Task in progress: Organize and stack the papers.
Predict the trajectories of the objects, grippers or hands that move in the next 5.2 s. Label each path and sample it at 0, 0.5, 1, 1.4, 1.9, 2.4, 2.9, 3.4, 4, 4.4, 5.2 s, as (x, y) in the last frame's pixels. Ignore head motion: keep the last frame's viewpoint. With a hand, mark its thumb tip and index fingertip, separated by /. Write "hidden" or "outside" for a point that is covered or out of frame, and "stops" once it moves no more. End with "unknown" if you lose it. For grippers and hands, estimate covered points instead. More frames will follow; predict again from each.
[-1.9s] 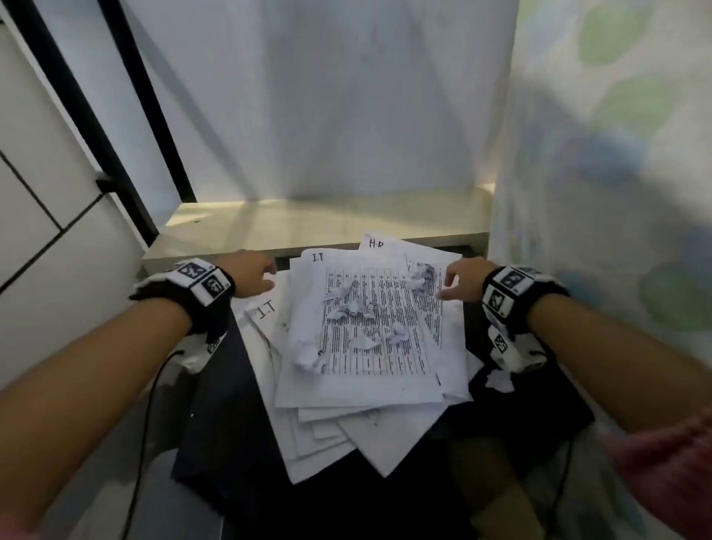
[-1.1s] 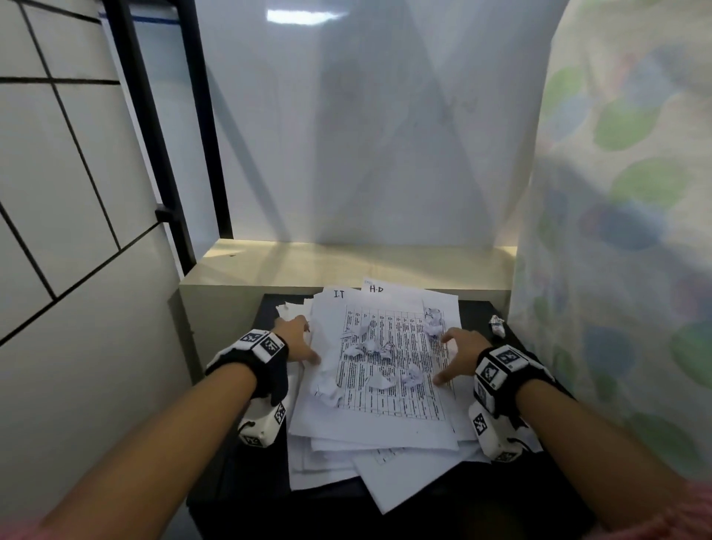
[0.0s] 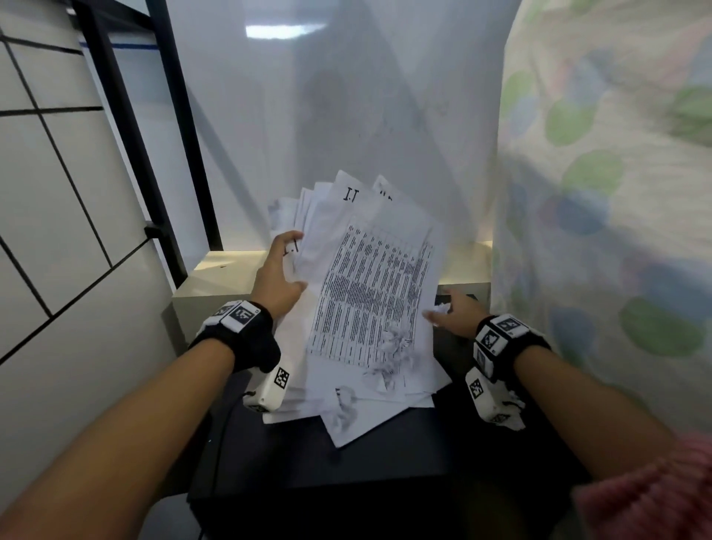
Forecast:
stack of printed papers: (362, 301) (376, 236) (379, 207) (372, 260) (365, 258) (364, 251) (354, 256) (356, 226) (355, 267) stops
left hand: (301, 285)/(303, 237) (309, 240)/(303, 188) (325, 218)/(271, 152) (316, 256)/(304, 229) (305, 243)/(295, 215) (303, 224)/(298, 211) (283, 198)/(279, 192) (288, 201)/(284, 186) (296, 226)/(291, 218) (288, 180)/(273, 178) (281, 186)/(286, 176)
right hand: (422, 313)/(444, 292) (419, 264)/(432, 255) (412, 234)/(416, 214) (395, 252)/(412, 233) (399, 250)/(413, 222) (405, 234)/(409, 222) (390, 230)/(397, 222) (396, 217)/(397, 214) (390, 248)/(404, 246) (393, 219)/(401, 208) (394, 219)/(401, 206)

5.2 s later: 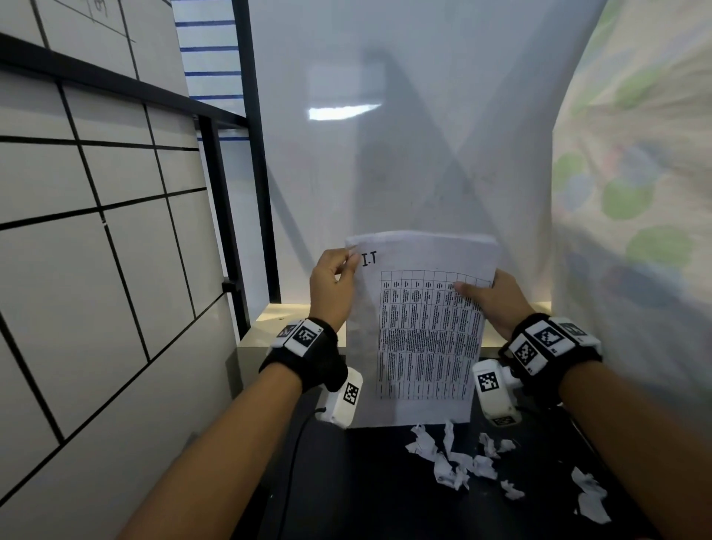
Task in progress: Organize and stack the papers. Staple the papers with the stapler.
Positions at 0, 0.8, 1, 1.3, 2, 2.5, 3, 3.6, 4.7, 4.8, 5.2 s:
stack of printed papers: (418, 328) (421, 329) (421, 329) (418, 319) (413, 324) (409, 325) (404, 321) (407, 323) (401, 333) stops
black stapler: hidden hidden hidden hidden hidden hidden (600, 452) (589, 429) (392, 273) (406, 263) (443, 236)
left hand: (352, 255)/(356, 246) (360, 261)/(356, 221) (363, 253)/(369, 232) (367, 239)/(353, 200) (350, 255)/(352, 224) (359, 258)/(335, 217) (354, 279)/(348, 267) (355, 281)/(350, 264) (357, 262)/(358, 255) (353, 263)/(358, 257) (357, 266)/(361, 266)
right hand: (454, 285)/(459, 272) (447, 287)/(466, 266) (453, 295)/(463, 275) (456, 285)/(462, 264) (450, 286)/(457, 272) (444, 315)/(458, 298) (581, 442)/(579, 423) (579, 440)/(594, 436) (406, 288)/(380, 258) (415, 283)/(399, 251) (445, 253)/(440, 233)

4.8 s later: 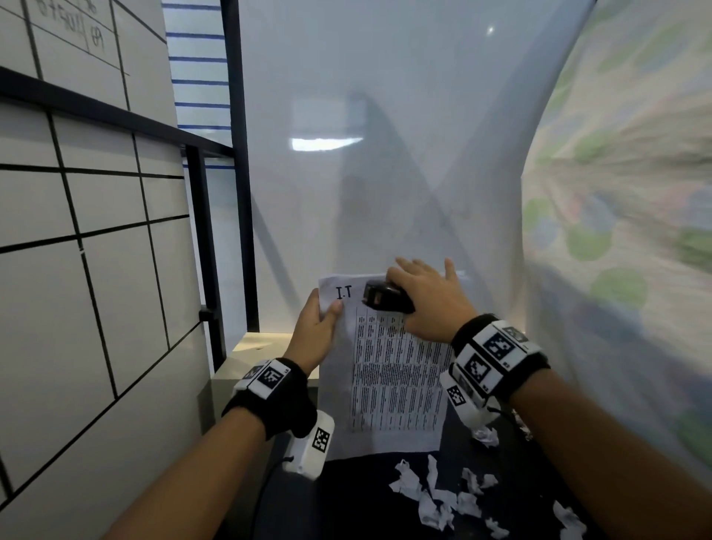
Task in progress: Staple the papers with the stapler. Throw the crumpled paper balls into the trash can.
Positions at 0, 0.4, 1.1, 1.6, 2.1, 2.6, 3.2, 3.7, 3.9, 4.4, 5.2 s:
stack of printed papers: (386, 367) (384, 364) (384, 366) (379, 362) (382, 360) (378, 363) (379, 369) (383, 379) (397, 369) (377, 337) (374, 329)
black stapler: (392, 297) (427, 272) (409, 258) (403, 251) (411, 250) (406, 246) (401, 248) (442, 240) (523, 259) (574, 474) hidden
left hand: (339, 296)/(343, 290) (343, 299)/(347, 299) (345, 297)/(352, 308) (375, 311)/(372, 327) (379, 318)/(372, 330) (382, 323)/(374, 339) (379, 314)/(376, 324) (379, 317)/(370, 336) (365, 306)/(357, 309) (339, 277)/(335, 276) (314, 263)/(320, 264)
right hand: (400, 317)/(384, 285) (428, 288)/(424, 269) (378, 249)/(397, 247) (381, 238)/(388, 235) (387, 243)/(392, 249) (380, 251)/(387, 257) (374, 243)/(379, 253) (427, 218)/(430, 224) (514, 232)/(526, 229) (557, 481)/(585, 457) (444, 399)/(436, 383)

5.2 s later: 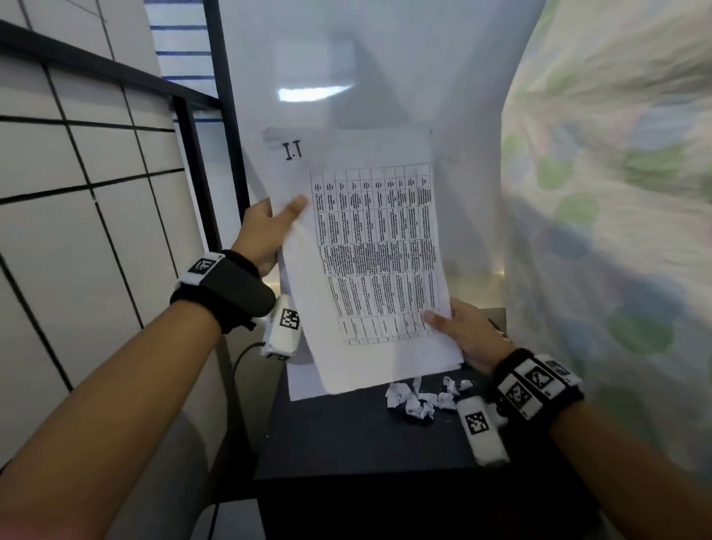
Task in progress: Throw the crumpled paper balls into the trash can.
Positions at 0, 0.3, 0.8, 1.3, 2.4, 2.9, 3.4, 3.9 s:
stack of printed papers: (362, 258) (353, 299) (318, 391) (333, 391) (332, 385) stops
crumpled paper ball: (464, 351) (464, 351) (464, 351) (464, 351) (464, 351) (457, 350) (468, 366) (459, 382)
crumpled paper scrap: (397, 395) (397, 395) (397, 395) (397, 395) (397, 395) (414, 383) (431, 370) (445, 386)
bunch of crumpled paper scraps: (425, 403) (425, 403) (425, 403) (440, 380) (462, 400) (464, 387) (438, 361) (447, 380)
left hand: (304, 198)/(310, 200) (303, 298)/(312, 290) (264, 395)/(265, 392) (282, 413)/(270, 385) (458, 415)/(450, 354) (472, 404)/(455, 377) (438, 376)/(436, 365) (440, 379)/(438, 379)
right hand: (421, 311)/(416, 302) (416, 335)/(407, 329) (357, 410)/(372, 404) (409, 406)/(411, 415) (485, 345)/(489, 331) (453, 354)/(452, 350) (466, 378)/(452, 371) (460, 384)/(456, 384)

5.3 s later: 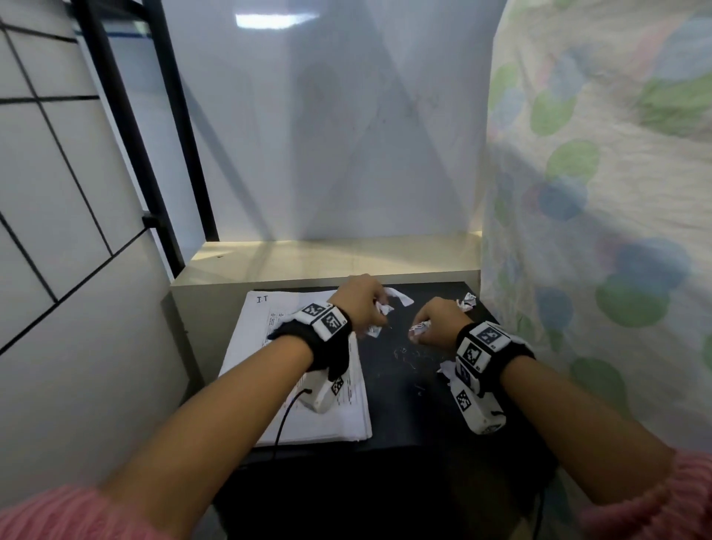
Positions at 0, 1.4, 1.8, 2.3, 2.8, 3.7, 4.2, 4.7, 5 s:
crumpled paper scrap: (382, 310) (135, 511) hidden hidden hidden hidden hidden hidden hidden
bunch of crumpled paper scraps: (394, 298) (144, 492) (168, 499) hidden hidden hidden hidden hidden hidden
left hand: (385, 319)/(382, 311) (131, 516)/(129, 523) (162, 512)/(163, 511) outside/(152, 534) (160, 388)/(175, 365) (408, 379)/(403, 359) (398, 359)/(398, 345) (403, 335)/(408, 318) (413, 320)/(421, 297)
right hand: (413, 336)/(414, 335) (155, 537)/(163, 524) (189, 536)/(194, 528) outside (244, 495)/(235, 491) (447, 376)/(451, 372) (443, 355)/(453, 360) (473, 327)/(481, 325) (457, 344)/(462, 345)

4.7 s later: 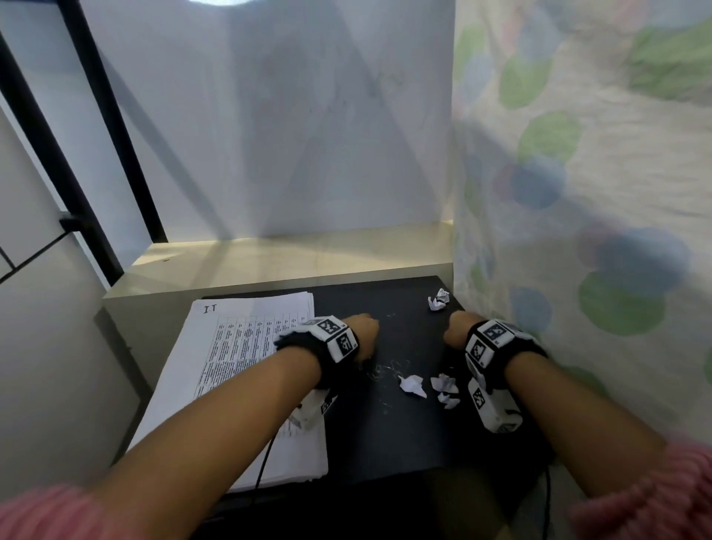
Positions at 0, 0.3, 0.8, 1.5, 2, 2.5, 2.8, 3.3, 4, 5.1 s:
left hand: (368, 342)/(375, 321) (381, 323)/(390, 296) (358, 373)/(389, 367) (366, 367)/(361, 363) (386, 414)/(365, 398) (352, 365)/(354, 358) (348, 368)/(353, 360) (348, 365)/(352, 353) (393, 402)/(390, 384) (425, 390)/(423, 386)
right hand: (445, 329)/(454, 325) (428, 348)/(434, 348) (402, 371)/(381, 374) (424, 378)/(415, 364) (409, 369)/(387, 363) (385, 396)/(371, 376) (394, 386)/(378, 389) (393, 395)/(386, 393) (437, 351)/(432, 345) (457, 359)/(452, 354)

